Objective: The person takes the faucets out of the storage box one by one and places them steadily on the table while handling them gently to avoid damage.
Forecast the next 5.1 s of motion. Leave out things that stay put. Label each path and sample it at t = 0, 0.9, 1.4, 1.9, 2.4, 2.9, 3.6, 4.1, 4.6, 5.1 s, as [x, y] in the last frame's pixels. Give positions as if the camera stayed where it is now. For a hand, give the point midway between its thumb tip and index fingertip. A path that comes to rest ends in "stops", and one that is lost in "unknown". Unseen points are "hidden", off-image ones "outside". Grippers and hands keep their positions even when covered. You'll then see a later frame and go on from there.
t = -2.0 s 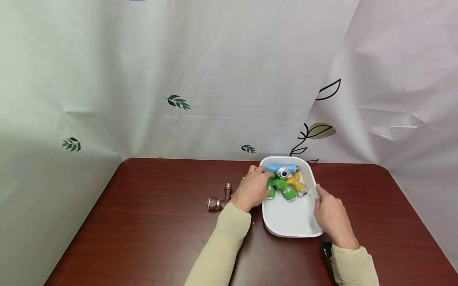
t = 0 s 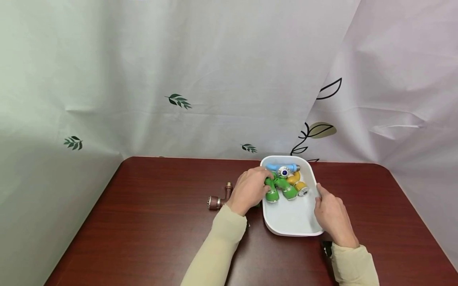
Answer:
green faucet: [271, 188] [270, 187] [269, 187] [266, 188] [262, 187] [251, 187] [235, 186] [223, 185] [210, 186] [200, 190]
left hand: [269, 184] [267, 184] [265, 185] [262, 186] [258, 186] [245, 187] [228, 187] [215, 186] [200, 188] [189, 192]

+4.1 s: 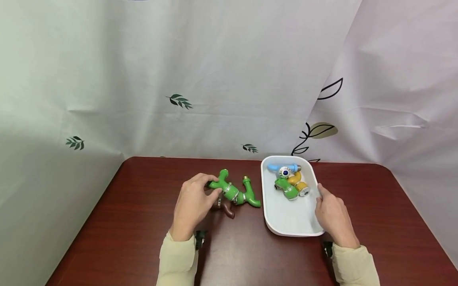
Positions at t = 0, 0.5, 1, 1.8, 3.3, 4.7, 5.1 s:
green faucet: [224, 185] [212, 186] [202, 191] [195, 199] [191, 201] [195, 203] [195, 203]
left hand: [216, 187] [201, 188] [190, 192] [182, 198] [179, 203] [177, 198] [176, 185]

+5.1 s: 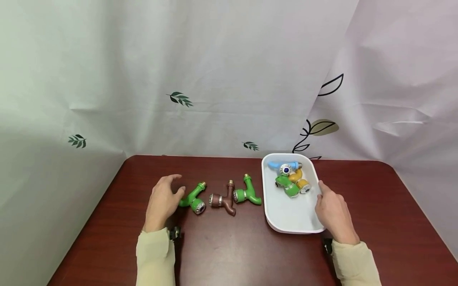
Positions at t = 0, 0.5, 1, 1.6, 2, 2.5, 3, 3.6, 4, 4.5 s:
left hand: [177, 182] [185, 177] [197, 173] [218, 169] [237, 170] [255, 173] [267, 180] [277, 187] [282, 188] [283, 186]

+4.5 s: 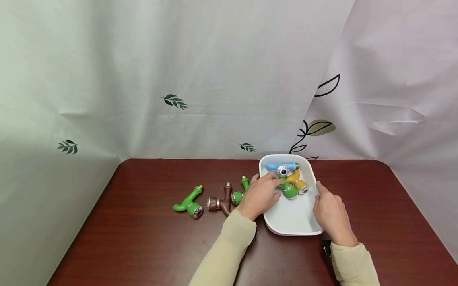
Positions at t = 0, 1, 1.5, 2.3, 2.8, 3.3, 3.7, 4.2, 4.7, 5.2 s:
green faucet: [286, 188] [285, 192] [283, 194] [281, 195] [275, 194] [269, 193] [259, 192] [251, 194] [246, 198] [244, 206]
left hand: [281, 188] [281, 193] [279, 196] [276, 198] [270, 198] [262, 197] [251, 197] [242, 198] [238, 204] [238, 212]

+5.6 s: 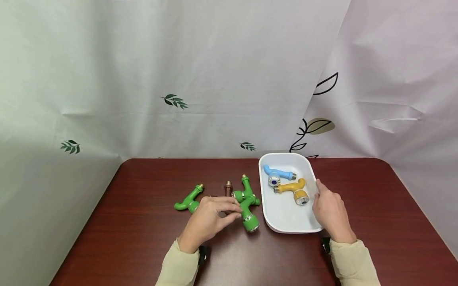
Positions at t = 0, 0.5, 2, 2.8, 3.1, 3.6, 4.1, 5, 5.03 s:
green faucet: [245, 212] [243, 217] [242, 224] stops
left hand: [238, 217] [239, 222] [234, 232] [232, 235] [231, 235] [232, 232] [232, 224] [235, 210] [235, 209]

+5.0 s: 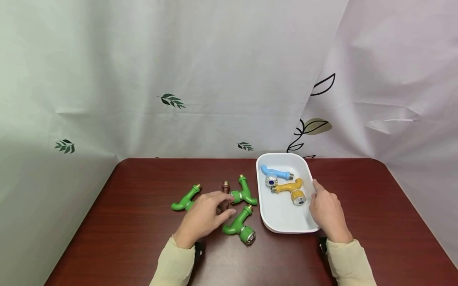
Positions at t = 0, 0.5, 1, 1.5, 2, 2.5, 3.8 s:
left hand: [232, 209] [234, 199] [239, 187] [247, 180] [261, 177] [270, 181] [275, 185]

